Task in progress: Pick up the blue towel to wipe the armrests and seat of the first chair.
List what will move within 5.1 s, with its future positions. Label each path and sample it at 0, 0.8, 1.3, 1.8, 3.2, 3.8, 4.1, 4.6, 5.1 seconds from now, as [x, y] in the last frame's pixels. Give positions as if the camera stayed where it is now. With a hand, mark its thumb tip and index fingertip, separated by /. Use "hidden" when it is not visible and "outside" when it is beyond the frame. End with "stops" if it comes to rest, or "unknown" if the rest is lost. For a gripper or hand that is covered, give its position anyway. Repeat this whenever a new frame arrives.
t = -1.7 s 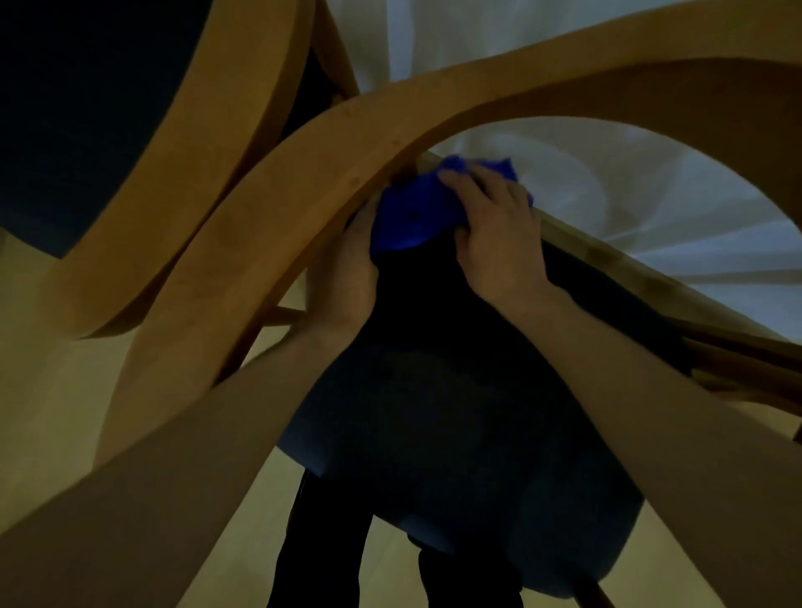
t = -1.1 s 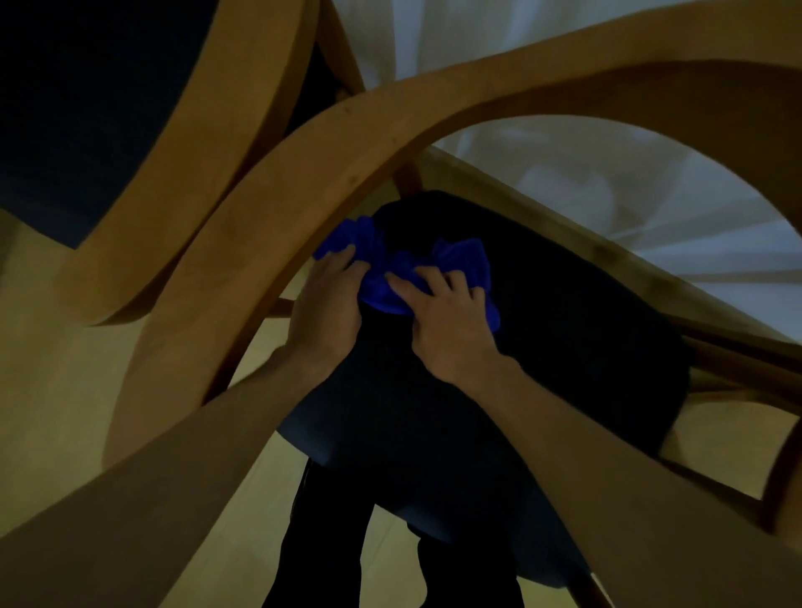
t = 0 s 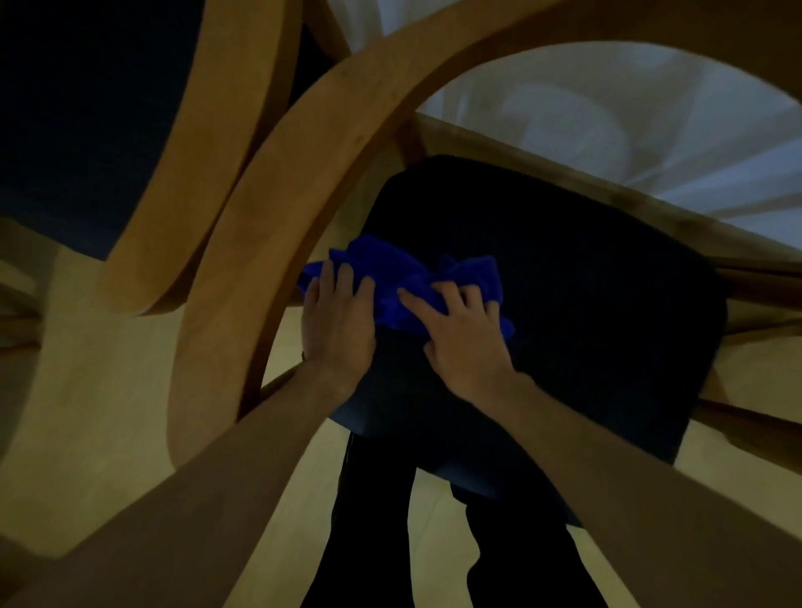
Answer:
blue towel: [401, 286] [442, 197] [394, 355] [411, 329] [364, 363] [514, 448] [404, 384] [430, 411] [559, 402]
left hand: [366, 321]/[366, 282] [386, 213]/[391, 182] [355, 346]/[362, 343] [359, 344]/[374, 314] [327, 431]/[317, 405] [491, 512]/[474, 470] [378, 447]/[351, 413] [396, 469]/[380, 434] [525, 438]/[514, 389]
right hand: [424, 338]/[404, 281] [482, 214]/[463, 170] [421, 389]/[401, 344] [460, 349]/[441, 302] [375, 373]/[342, 365] [552, 461]/[508, 461] [439, 387]/[402, 380] [458, 418]/[421, 421] [630, 407]/[587, 375]

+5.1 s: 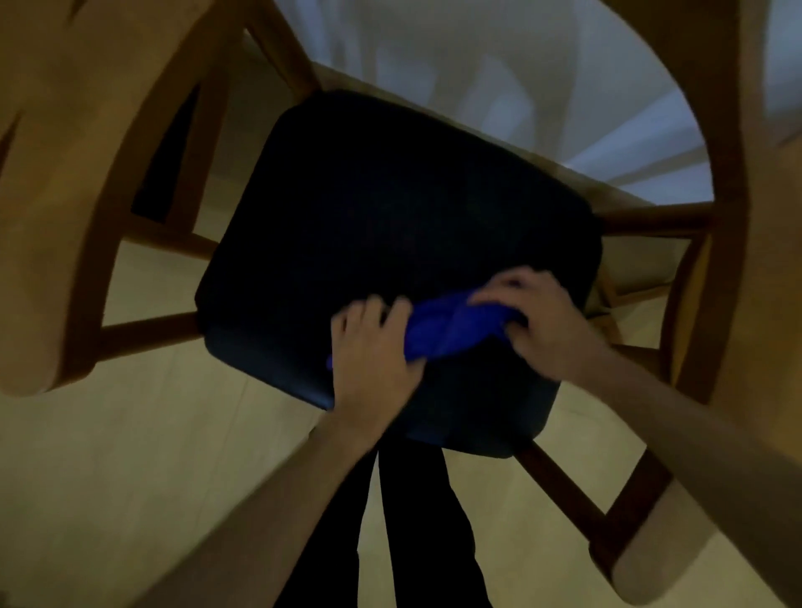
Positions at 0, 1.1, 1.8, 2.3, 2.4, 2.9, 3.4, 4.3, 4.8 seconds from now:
blue towel: [445, 325] [416, 405] [455, 362] [435, 414] [458, 372] [421, 449] [394, 449] [509, 259] [489, 165]
left hand: [414, 361]/[402, 314] [352, 431]/[374, 403] [393, 362]/[441, 347] [366, 418]/[419, 389] [386, 389]/[436, 357] [362, 488]/[396, 448] [348, 475]/[384, 431] [452, 261]/[487, 226] [452, 151]/[483, 124]
right hand: [509, 326]/[470, 298] [455, 417]/[429, 388] [474, 394]/[469, 350] [467, 436]/[464, 392] [494, 405]/[494, 359] [433, 481]/[440, 440] [395, 477]/[415, 442] [548, 282]/[543, 245] [531, 172]/[519, 144]

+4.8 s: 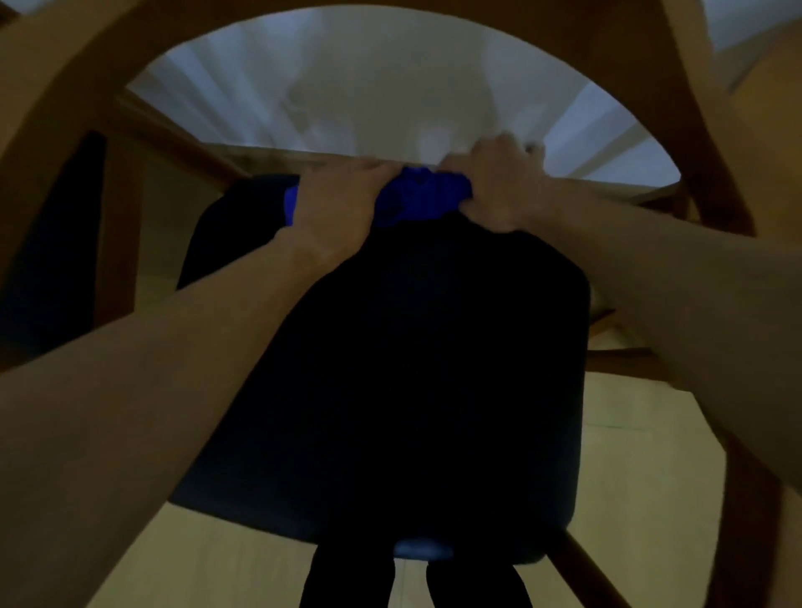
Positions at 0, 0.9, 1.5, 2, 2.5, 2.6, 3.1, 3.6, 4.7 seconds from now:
blue towel: [416, 196] [459, 289] [431, 301] [532, 230] [528, 375] [543, 357] [551, 251] [551, 304] [540, 365]
left hand: [368, 192]/[394, 156] [406, 287]/[435, 261] [380, 308]/[402, 277] [511, 194]/[568, 152] [527, 344]/[570, 328] [538, 317]/[581, 309] [516, 265]/[568, 214] [520, 334]/[551, 298] [507, 385]/[544, 358]
right hand: [465, 189]/[443, 164] [511, 303]/[492, 259] [460, 333]/[435, 286] [565, 303]/[568, 230] [521, 461]/[539, 384] [560, 449]/[568, 378] [538, 275]/[580, 249] [553, 352]/[565, 328] [546, 422]/[561, 392]

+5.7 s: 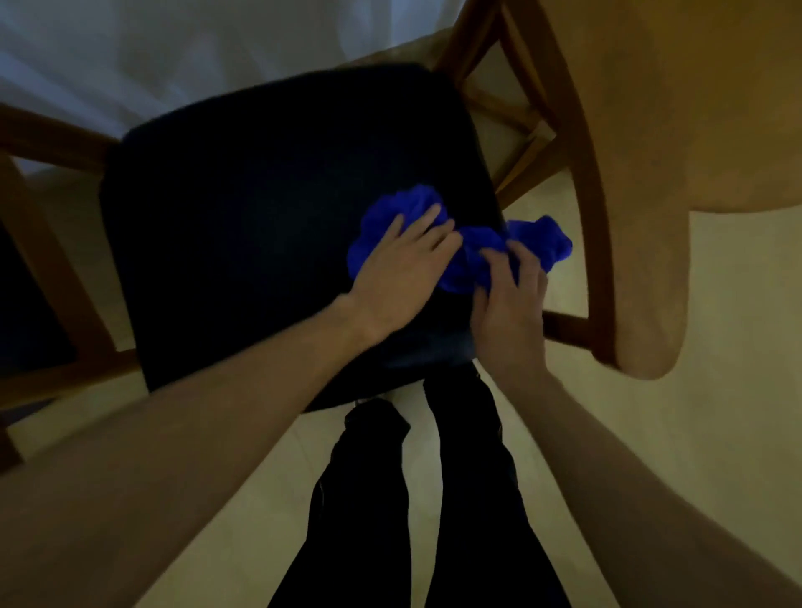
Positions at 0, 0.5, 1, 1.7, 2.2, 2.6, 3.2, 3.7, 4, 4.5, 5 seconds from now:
blue towel: [454, 247] [370, 357] [466, 283] [372, 348] [212, 385] [238, 252] [303, 259] [353, 333] [316, 236] [292, 225] [225, 178]
wooden armchair with black seat: [307, 232] [307, 232] [307, 232] [307, 232] [307, 232] [307, 232] [307, 232] [307, 232] [307, 232] [307, 232] [291, 253]
left hand: [432, 263]/[454, 230] [341, 371]/[383, 349] [448, 286]/[486, 257] [320, 367]/[366, 331] [188, 414]/[190, 366] [238, 301]/[222, 255] [278, 304]/[253, 211] [291, 406]/[292, 352] [239, 266]/[249, 222] [211, 263]/[196, 190] outside
right hand: [482, 291]/[484, 254] [378, 396]/[392, 366] [497, 332]/[510, 297] [373, 380]/[384, 351] [222, 399]/[231, 375] [288, 271]/[268, 235] [366, 290]/[298, 202] [414, 344]/[409, 298] [398, 259]/[394, 209] [385, 221]/[380, 125] [562, 118]/[553, 16]

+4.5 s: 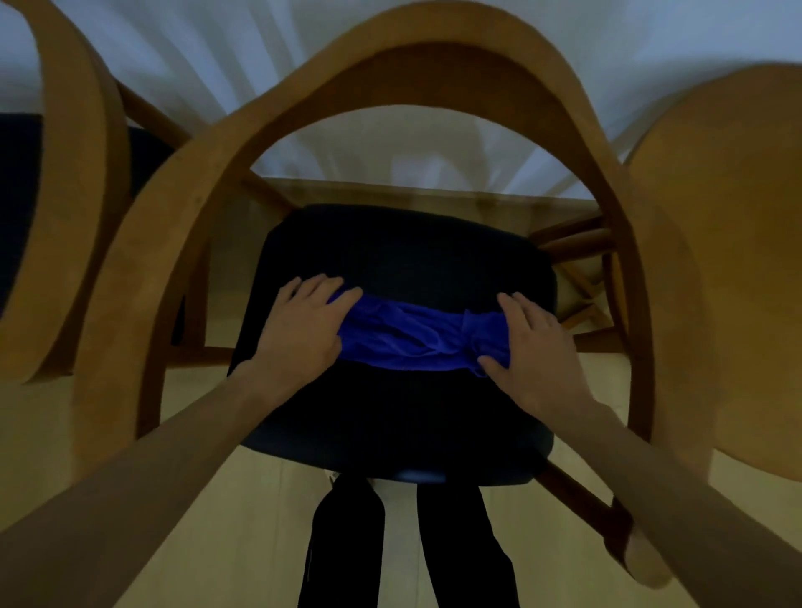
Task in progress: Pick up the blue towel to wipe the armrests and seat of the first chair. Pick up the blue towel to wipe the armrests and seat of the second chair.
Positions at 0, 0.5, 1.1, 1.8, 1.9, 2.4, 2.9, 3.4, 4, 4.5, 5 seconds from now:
blue towel: [416, 336] [422, 324] [422, 324] [422, 324] [422, 324] [443, 267] [431, 362] [232, 507] outside outside outside
wooden armchair with black seat: [401, 341] [397, 346] [401, 322] [408, 260] [408, 260] [408, 260] [408, 260] [408, 260] [408, 260] [408, 260] hidden
left hand: [340, 332]/[357, 280] [177, 290]/[187, 211] [192, 272]/[187, 189] [319, 237]/[328, 145] [355, 252]/[368, 164] [388, 307]/[399, 250] [383, 386]/[384, 352] [221, 534]/[211, 514] outside outside outside
right hand: [479, 357]/[504, 291] [643, 361]/[658, 298] [641, 324]/[659, 242] [501, 262]/[498, 176] [475, 277]/[474, 194] [480, 300]/[482, 265] [476, 377]/[462, 338] [304, 484]/[297, 451] [12, 576]/[9, 539] outside outside

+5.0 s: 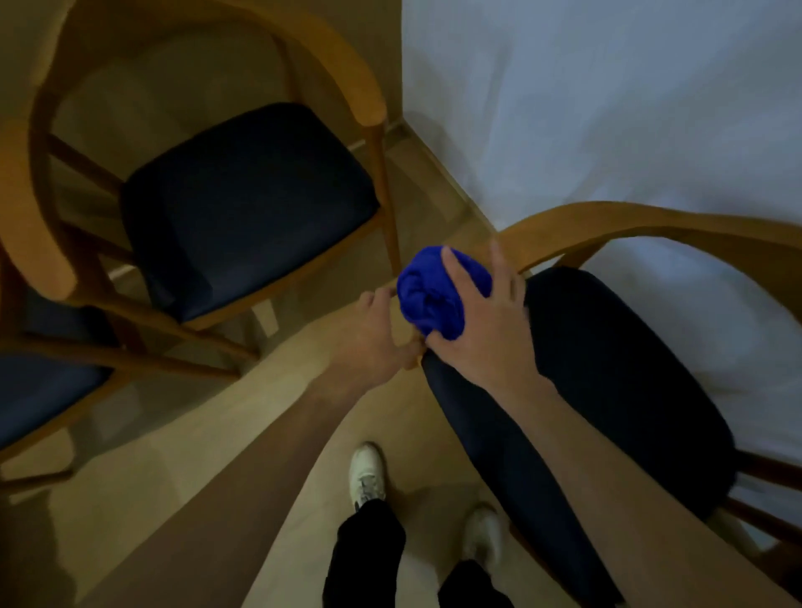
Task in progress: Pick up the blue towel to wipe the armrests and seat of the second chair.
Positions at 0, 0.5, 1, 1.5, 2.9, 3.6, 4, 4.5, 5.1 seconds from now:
blue towel: [441, 293] [430, 289] [490, 244] [615, 198] [617, 203] [435, 309] [518, 272] [700, 215] [515, 253]
left hand: [424, 336]/[397, 289] [353, 326]/[355, 297] [407, 259]/[415, 243] [435, 238]/[436, 228] [407, 269]/[412, 255] [357, 284]/[364, 294] [406, 259]/[412, 274] [535, 235]/[519, 228] [477, 314]/[452, 278]
right hand: [424, 331]/[452, 248] [399, 323]/[392, 275] [460, 275]/[460, 226] [578, 204]/[604, 173] [576, 190]/[598, 190] [413, 355]/[398, 312] [512, 315]/[497, 272] [666, 246]/[691, 187] [494, 305]/[479, 235]

